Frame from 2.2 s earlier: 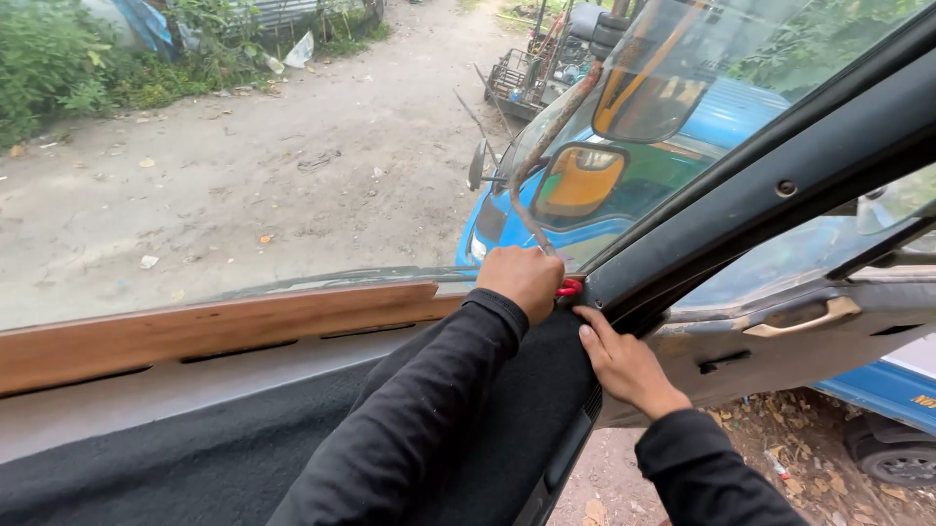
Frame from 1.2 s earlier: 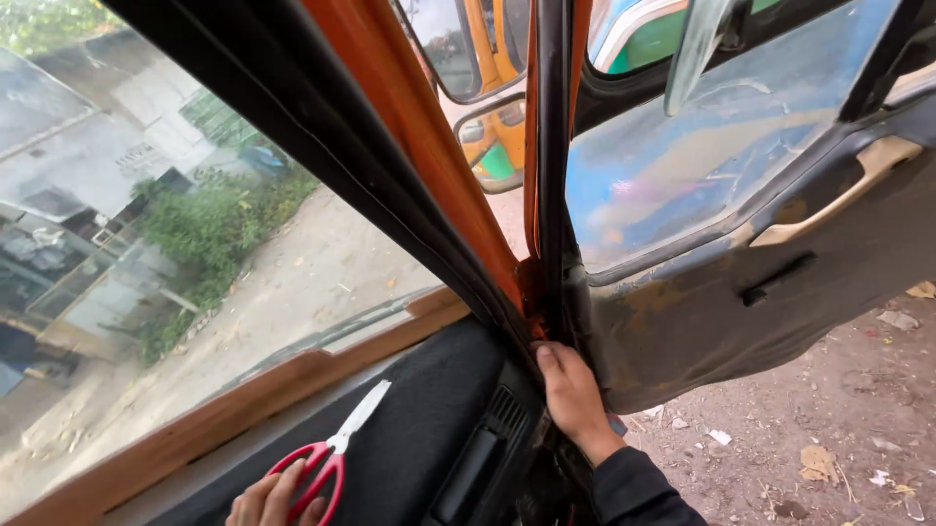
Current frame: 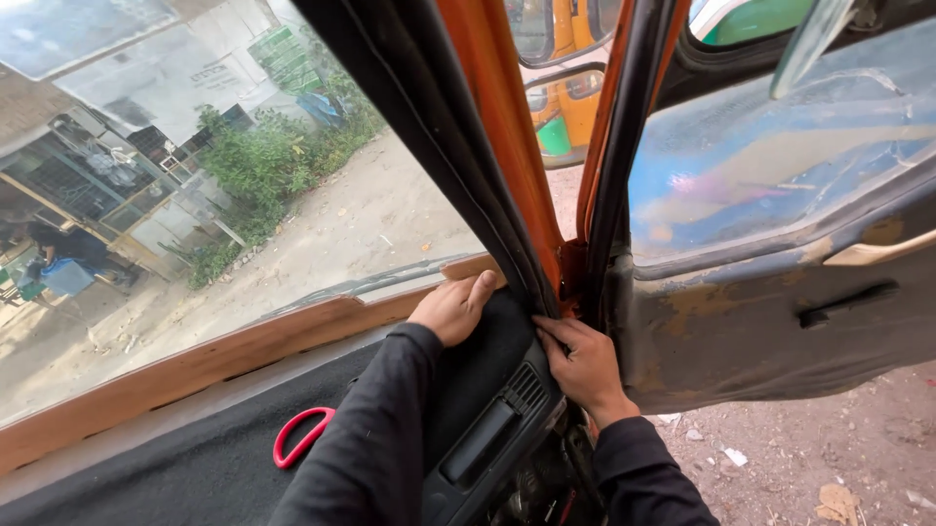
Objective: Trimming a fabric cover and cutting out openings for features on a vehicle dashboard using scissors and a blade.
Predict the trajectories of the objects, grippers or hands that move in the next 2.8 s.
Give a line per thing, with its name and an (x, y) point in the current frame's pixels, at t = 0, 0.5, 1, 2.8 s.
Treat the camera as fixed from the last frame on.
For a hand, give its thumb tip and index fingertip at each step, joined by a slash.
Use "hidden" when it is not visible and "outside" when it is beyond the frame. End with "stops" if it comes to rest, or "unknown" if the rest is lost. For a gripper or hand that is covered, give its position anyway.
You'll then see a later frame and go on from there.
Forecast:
left hand: (491, 270)/(492, 294) (506, 264)/(495, 281) (499, 283)/(497, 288) outside
right hand: (543, 327)/(532, 319) (542, 326)/(531, 315) (549, 324)/(541, 316) (415, 385)/(424, 341)

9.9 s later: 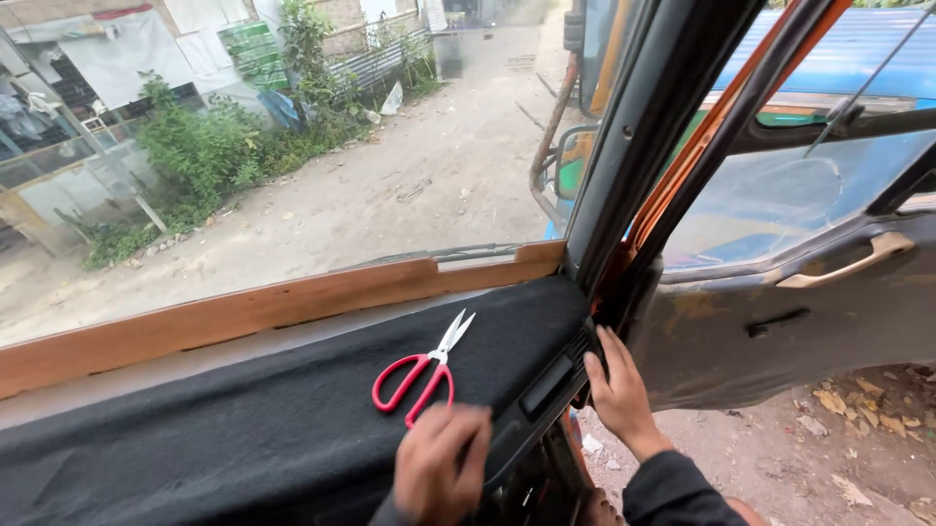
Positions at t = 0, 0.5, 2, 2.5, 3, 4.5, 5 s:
left hand: (486, 421)/(490, 425) (570, 275)/(558, 277) (618, 388)/(613, 331) (644, 456)/(635, 416) (608, 376)/(596, 318) outside (159, 498)/(145, 493)

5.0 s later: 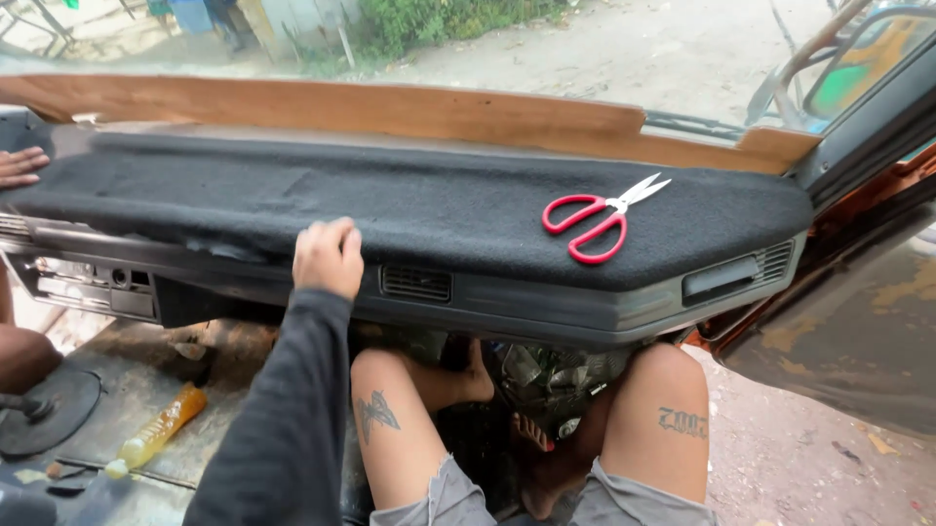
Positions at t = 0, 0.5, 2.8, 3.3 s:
red-handled scissors: (603, 216) (603, 216) (159, 513) (151, 514)
left hand: (358, 235)/(349, 227) (423, 242)/(421, 249) (175, 509)/(154, 503) (177, 513)/(155, 496)

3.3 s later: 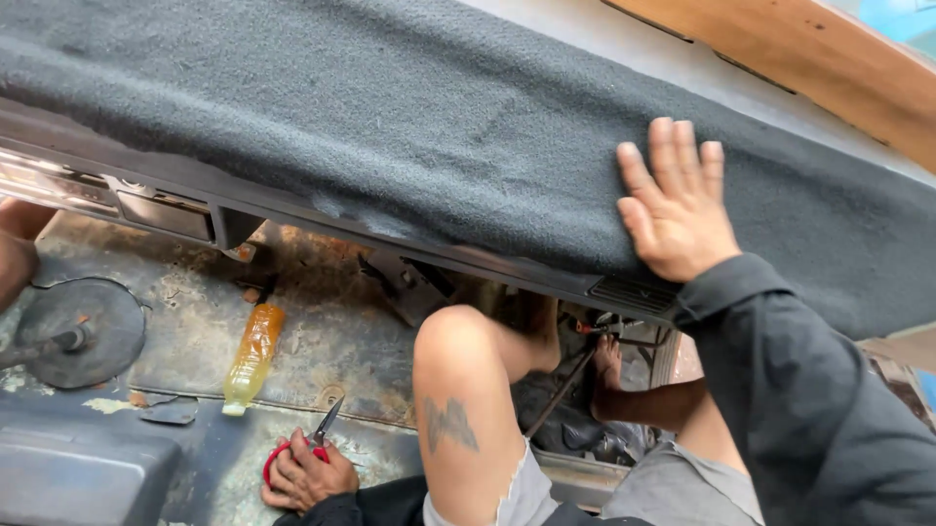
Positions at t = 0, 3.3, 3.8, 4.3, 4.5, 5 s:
red-handled scissors: (303, 450) hidden hidden (132, 376) (330, 325) (457, 339)
right hand: (624, 205)/(625, 145) (439, 222)/(430, 135) (443, 237)/(444, 178) (462, 221)/(470, 182) (465, 217)/(470, 167) (478, 206)/(487, 163)

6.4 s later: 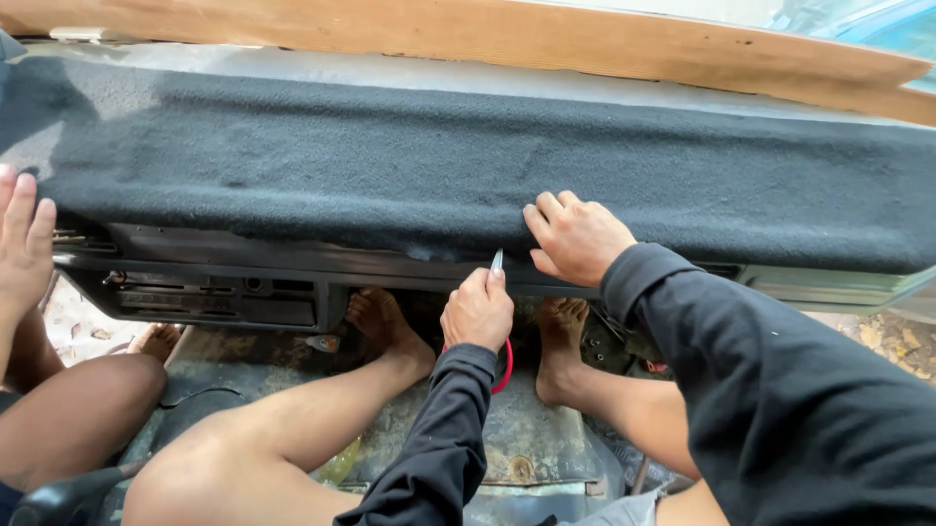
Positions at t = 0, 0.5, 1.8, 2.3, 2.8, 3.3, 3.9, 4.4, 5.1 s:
red-handled scissors: (499, 329) (507, 331) (521, 345) (523, 314) (527, 328) (549, 323) (556, 328) (568, 342) (467, 373)
left hand: (497, 270)/(501, 284) (504, 262)/(507, 286) (547, 304)/(543, 312) (549, 269)/(539, 285) (555, 281)/(538, 292) (572, 270)/(565, 283) (580, 280)/(563, 290) (599, 298)/(573, 308) (479, 335)/(469, 336)
right hand: (538, 255)/(534, 211) (537, 255)/(534, 212) (624, 264)/(649, 230) (596, 295)/(610, 262) (578, 311)/(607, 264) (582, 307)/(603, 261) (599, 306)/(618, 264) (624, 258)/(633, 237) (528, 301)/(531, 247)

